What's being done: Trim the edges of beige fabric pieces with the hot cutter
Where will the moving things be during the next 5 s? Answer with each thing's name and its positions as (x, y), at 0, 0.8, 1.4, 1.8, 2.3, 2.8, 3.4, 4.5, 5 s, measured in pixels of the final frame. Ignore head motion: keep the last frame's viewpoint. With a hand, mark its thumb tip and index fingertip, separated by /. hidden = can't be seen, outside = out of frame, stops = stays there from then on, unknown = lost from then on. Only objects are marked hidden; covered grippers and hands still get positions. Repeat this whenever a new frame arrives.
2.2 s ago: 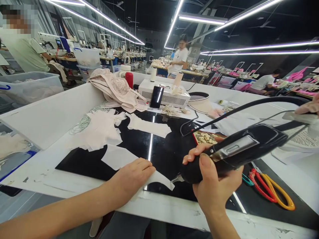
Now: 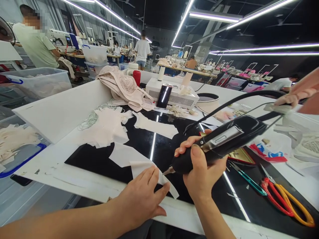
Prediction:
black handheld hot cutter: (219, 142) (215, 139) (203, 136) (211, 133) (248, 152) (251, 157) (269, 164) (268, 169) (265, 168)
beige fabric piece: (140, 164) (140, 164) (138, 163) (135, 158) hidden hidden (149, 169) (143, 168) (141, 170)
left hand: (163, 218)/(168, 183) (157, 215)/(165, 185) (159, 215)/(166, 184) (153, 197)/(163, 180) unknown
right hand: (190, 142)/(205, 134) (185, 139)/(200, 131) (180, 135)/(195, 127) (182, 137)/(196, 134) (220, 160)/(232, 152) (227, 167)/(239, 159) (229, 158)/(244, 156) (219, 163)/(241, 155) (218, 165)/(239, 155)

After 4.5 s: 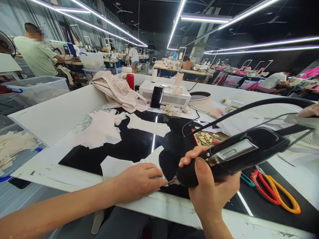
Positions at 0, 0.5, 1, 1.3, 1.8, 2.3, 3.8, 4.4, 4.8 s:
black handheld hot cutter: (232, 155) (229, 155) (228, 156) (228, 156) (226, 153) (215, 147) (203, 141) stops
beige fabric piece: (134, 166) (133, 168) (132, 168) (132, 168) (132, 169) (131, 169) (129, 169) (134, 179) (133, 179)
left hand: (161, 185)/(167, 184) (159, 190)/(164, 186) (155, 189)/(162, 186) (153, 190)/(161, 186) (151, 192)/(158, 188) (151, 193)/(159, 188) (150, 197)/(157, 187) (142, 161)/(155, 167) (137, 161)/(151, 169)
right hand: (193, 154)/(214, 146) (191, 155)/(212, 145) (190, 155)/(210, 145) (189, 155)/(210, 145) (190, 151)/(209, 143) (184, 146)/(202, 137) (177, 140)/(193, 133) (175, 141)/(192, 134) (174, 142)/(193, 133)

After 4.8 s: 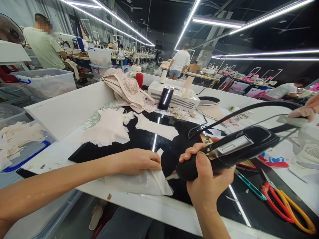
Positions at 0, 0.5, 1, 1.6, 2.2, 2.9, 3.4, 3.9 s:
black handheld hot cutter: (226, 151) (226, 152) (227, 152) (227, 153) (216, 146) (209, 137) (205, 133) (199, 131)
left hand: (145, 163)/(160, 172) (145, 168)/(162, 175) (143, 168)/(157, 176) (146, 172)/(160, 178) stops
right hand: (195, 149)/(213, 141) (194, 148)/(213, 142) (194, 149)/(213, 142) (193, 150)/(213, 142) (188, 143)/(205, 137) (186, 136)/(201, 131) (183, 132)/(198, 127) (181, 129)/(195, 124)

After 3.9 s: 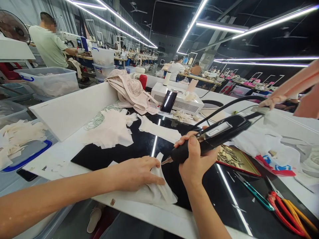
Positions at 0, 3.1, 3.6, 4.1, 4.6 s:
black handheld hot cutter: (210, 138) (256, 146) stops
beige fabric piece: (148, 191) (147, 237) outside outside outside
teal thread snips: (253, 191) hidden (179, 238) outside outside
left hand: (148, 176)/(164, 183) outside outside outside outside

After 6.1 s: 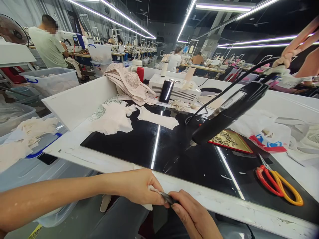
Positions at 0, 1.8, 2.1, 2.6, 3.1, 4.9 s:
beige fabric piece: (148, 203) hidden (160, 170) (128, 153) (134, 149) (155, 117)
teal thread snips: (168, 199) (226, 159) stops

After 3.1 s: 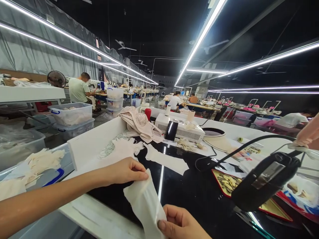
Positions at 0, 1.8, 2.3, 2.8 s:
beige fabric piece: (146, 204) (163, 156) (161, 154) (160, 155)
left hand: (149, 178)/(144, 184) (158, 156)/(154, 146) unknown
right hand: (160, 224)/(157, 225) (168, 165)/(170, 163) (166, 162)/(167, 161) (166, 165)/(168, 164)

